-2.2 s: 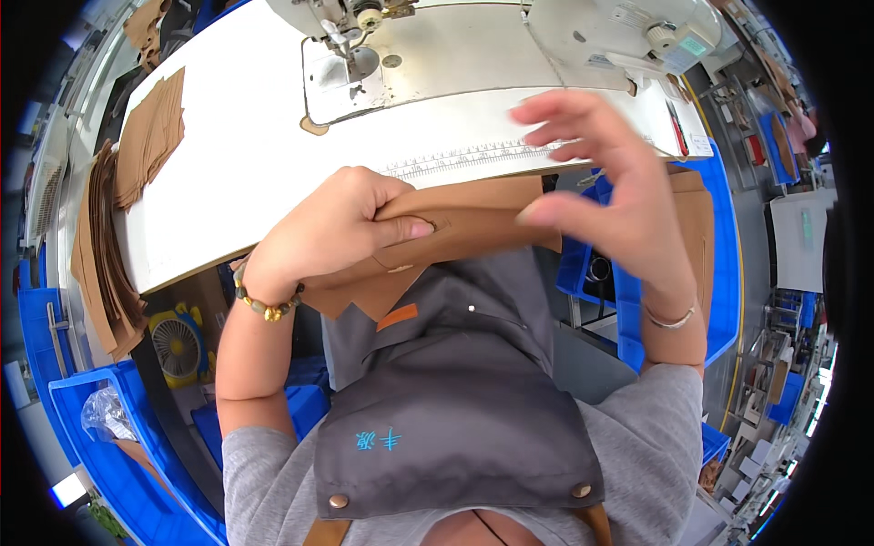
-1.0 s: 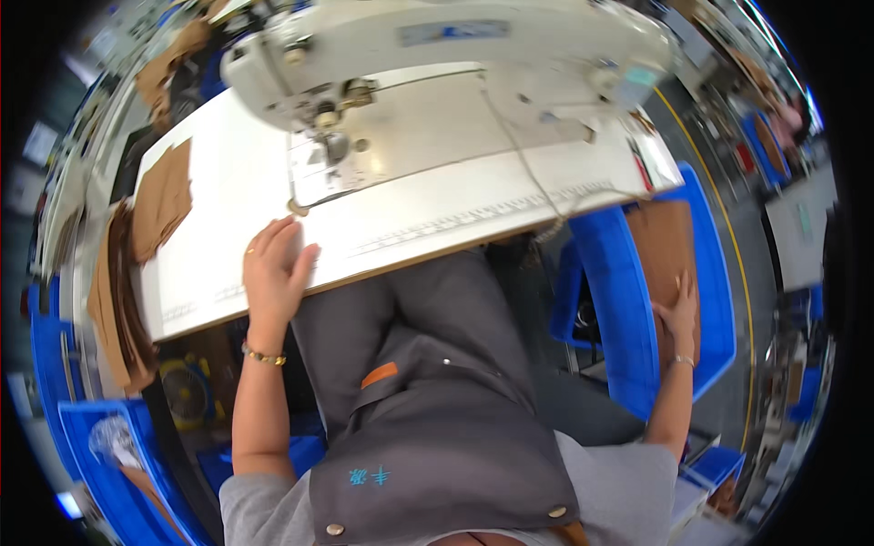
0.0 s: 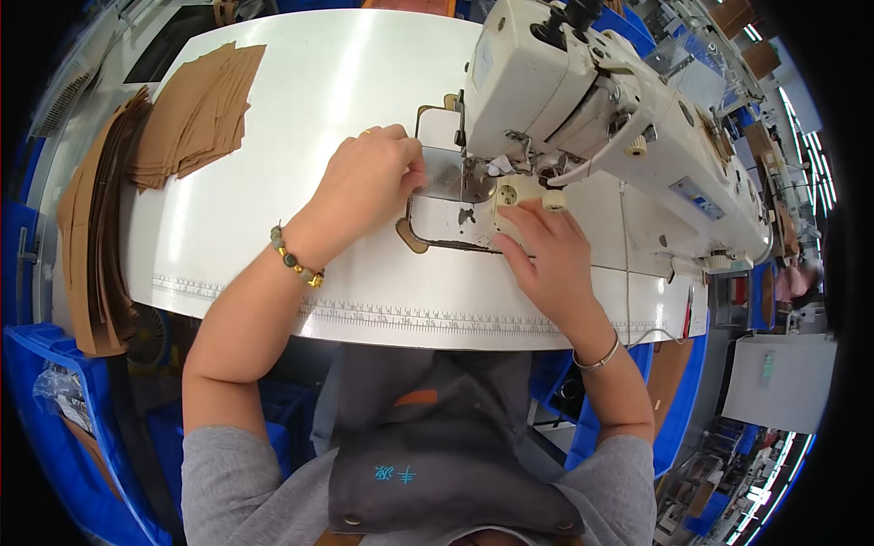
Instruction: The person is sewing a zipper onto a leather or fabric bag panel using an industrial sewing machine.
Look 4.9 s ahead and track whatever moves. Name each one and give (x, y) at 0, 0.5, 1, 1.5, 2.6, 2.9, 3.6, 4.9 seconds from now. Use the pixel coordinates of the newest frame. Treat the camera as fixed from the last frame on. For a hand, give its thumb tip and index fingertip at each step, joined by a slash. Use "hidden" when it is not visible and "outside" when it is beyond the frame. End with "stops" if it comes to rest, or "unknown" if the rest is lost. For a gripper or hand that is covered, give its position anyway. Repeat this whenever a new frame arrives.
left hand: (418, 182)/(408, 175) (457, 177)/(443, 172) (456, 177)/(445, 173) (437, 182)/(449, 159) (94, 272)/(76, 259) (59, 370)/(70, 390) (80, 424)/(84, 429) (89, 401)/(87, 410)
right hand: (501, 239)/(509, 215) (519, 255)/(543, 217) (480, 265)/(488, 235) (499, 252)/(497, 247) (511, 237)/(507, 231) (511, 235)/(509, 227) stops

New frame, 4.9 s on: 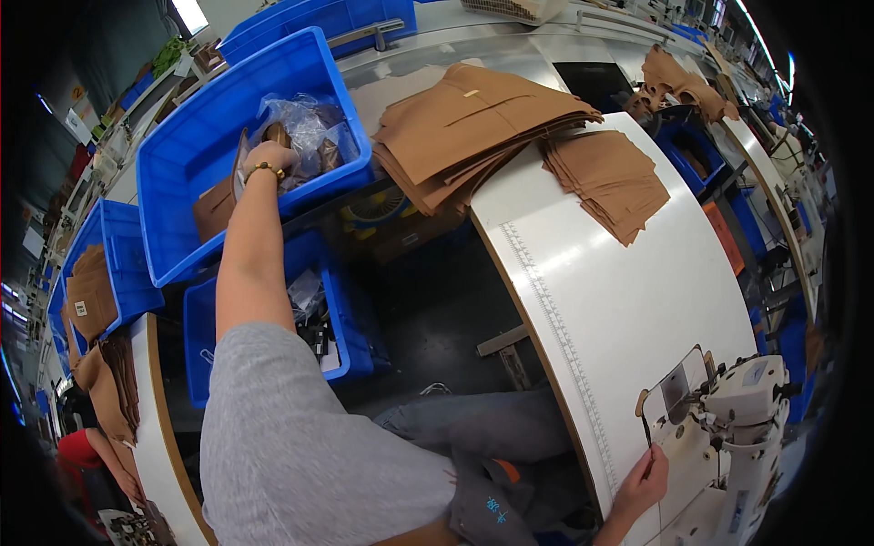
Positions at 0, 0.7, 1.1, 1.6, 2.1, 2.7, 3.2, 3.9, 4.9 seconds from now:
clear plastic bag: (289, 136) (241, 138) (266, 124) (615, 342) (610, 377) (692, 392) (671, 300) stops
bundle of brown zippers: (283, 147) (255, 136) (276, 124) (605, 358) (594, 377) (470, 198) (513, 227) (616, 466) outside
left hand: (293, 158)/(277, 157) (268, 127)/(266, 134) (253, 72)/(281, 76) (628, 359)/(636, 362) (599, 405)/(614, 370) (482, 151)/(495, 160) (529, 197)/(540, 202) (618, 501)/(630, 485) outside/(669, 545)
right hand: (652, 453)/(655, 446) (650, 453)/(654, 445) (651, 451)/(655, 443) (631, 417)/(644, 401) (635, 420)/(629, 428) (699, 461)/(699, 456) (649, 375)/(661, 356) (550, 512)/(614, 474) outside

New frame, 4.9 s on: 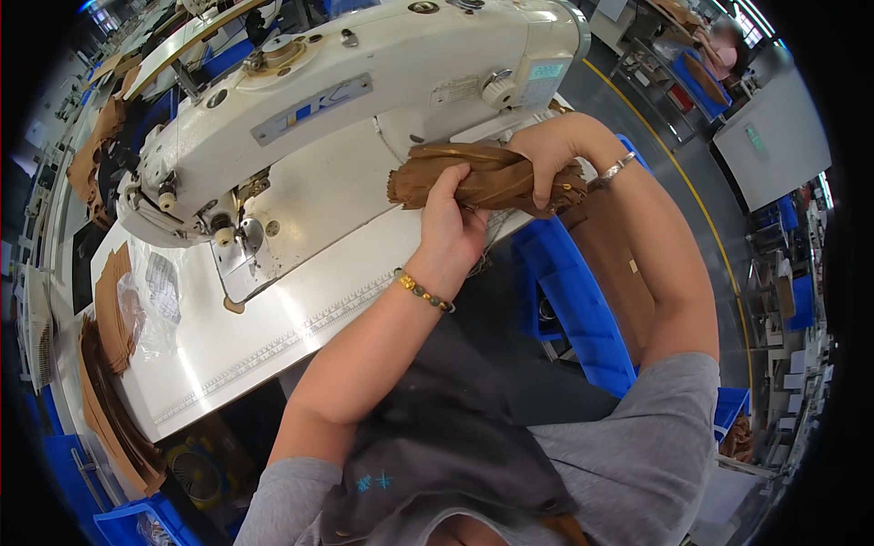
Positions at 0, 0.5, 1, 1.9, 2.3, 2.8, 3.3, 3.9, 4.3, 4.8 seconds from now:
clear plastic bag: (153, 293) (153, 293) (153, 293) (153, 293) (153, 293) (153, 293) (153, 293) (239, 373) (281, 412) (315, 374)
bundle of brown zippers: (485, 177) (499, 165) (494, 160) (513, 157) stops
single brown zipper with gold teeth: hidden hidden (534, 190) (530, 207) (530, 203) (565, 197) (283, 302) (234, 354) (207, 385) (286, 393)
left hand: (465, 160)/(464, 156) (481, 197)/(488, 196) (479, 201)/(485, 199) (476, 202)/(502, 170) (481, 202)/(499, 170) (502, 264)/(495, 261) (280, 296)/(300, 288) (246, 410)/(246, 427) (251, 389)/(233, 394) (322, 360)/(316, 341)
right hand: (543, 210)/(514, 191) (557, 163)/(533, 134) (531, 158)/(532, 152) (556, 174)/(552, 175) (559, 170)/(556, 168) (585, 166)/(563, 172) (395, 369)/(388, 359) (325, 417)/(272, 351) (295, 368)/(273, 361) (302, 388)/(296, 303)

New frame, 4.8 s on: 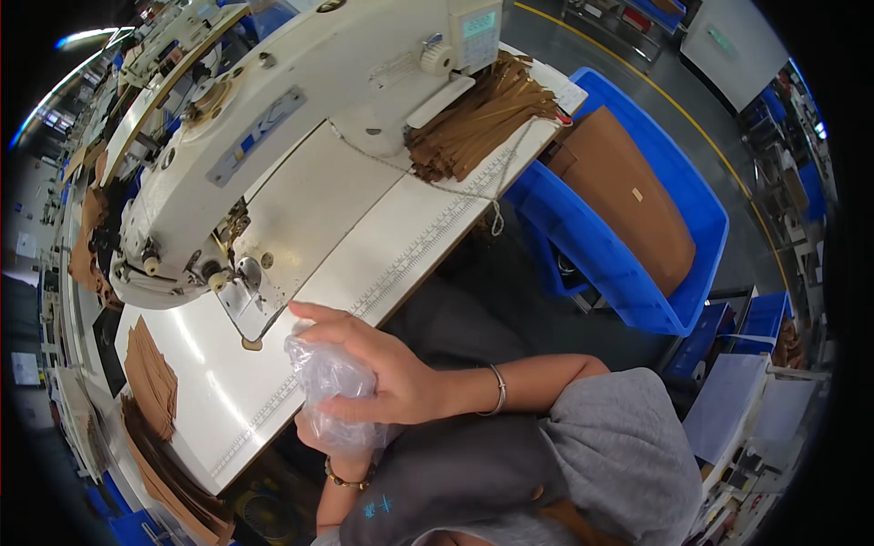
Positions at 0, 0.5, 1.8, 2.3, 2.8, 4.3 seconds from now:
clear plastic bag: (335, 389) (432, 333) hidden hidden hidden hidden
single brown zipper with gold teeth: (318, 415) (409, 392) (340, 348) (324, 337) (344, 357) (336, 332)
left hand: (343, 374)/(334, 357) (416, 351)/(400, 348) (325, 356)/(320, 334) (323, 347)/(304, 322) (351, 416)/(335, 397) (148, 414)/(147, 400)
right hand: (324, 406)/(295, 325) (408, 339)/(393, 333) (466, 201)/(473, 209) (444, 309)/(439, 303) (330, 306)/(303, 308) (338, 305)/(307, 309)

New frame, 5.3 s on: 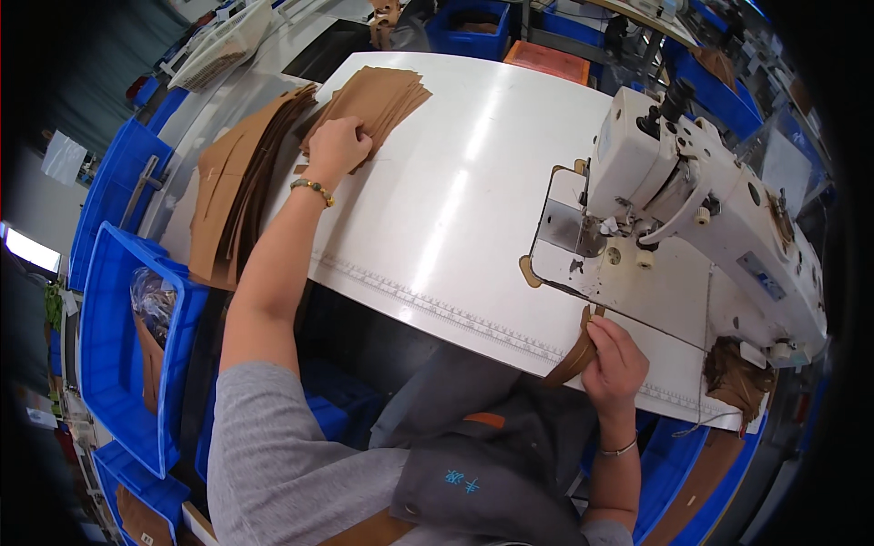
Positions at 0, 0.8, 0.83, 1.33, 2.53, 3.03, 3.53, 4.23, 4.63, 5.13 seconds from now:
single brown zipper with gold teeth: (576, 355) (571, 356) (572, 357) (574, 370) (560, 350) (566, 342) (580, 320) (569, 346) (588, 320) (575, 343)
small rectangular brown fabric piece: hidden (369, 105) (369, 104) (440, 186) (550, 334) (559, 333) (581, 299) (567, 327) stops
left hand: (362, 133)/(360, 127) (364, 120)/(360, 117) (364, 117)/(359, 115) (409, 182)/(430, 187) (506, 340)/(494, 327) (526, 287)/(519, 278) (541, 281)/(531, 274) (542, 283)/(552, 271) (543, 298)/(548, 284) (533, 290)/(564, 263)
right hand: (596, 347)/(591, 323) (591, 348)/(587, 321) (590, 348)/(587, 321) (580, 342)/(585, 315) (579, 326)/(576, 306) (577, 293)/(578, 274) (604, 278)/(595, 251) (572, 314)/(575, 277) (620, 290)/(615, 254) (586, 310)/(578, 276)

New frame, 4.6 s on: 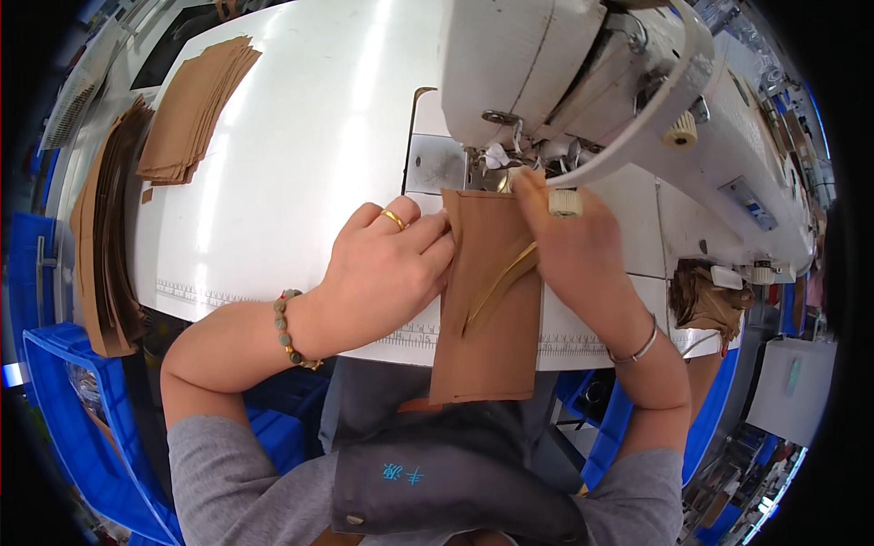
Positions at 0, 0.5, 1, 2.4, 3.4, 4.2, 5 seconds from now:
single brown zipper with gold teeth: (508, 273) (495, 311) (484, 283) hidden (511, 404) (486, 277) (476, 275)
small rectangular brown fabric piece: (488, 293) (480, 290) (482, 289) (485, 268) stops
left hand: (438, 265)/(439, 246) (424, 255)/(455, 213) (442, 251)/(465, 205) (420, 378)/(450, 354) (449, 287)/(457, 215) (456, 298)/(465, 197) (444, 295)/(452, 206)
right hand: (543, 227)/(527, 183) (501, 264)/(479, 224) (500, 243)/(483, 212) (504, 307)/(458, 299) (512, 384)/(501, 356) (490, 266)/(471, 236) (480, 247)/(472, 209)

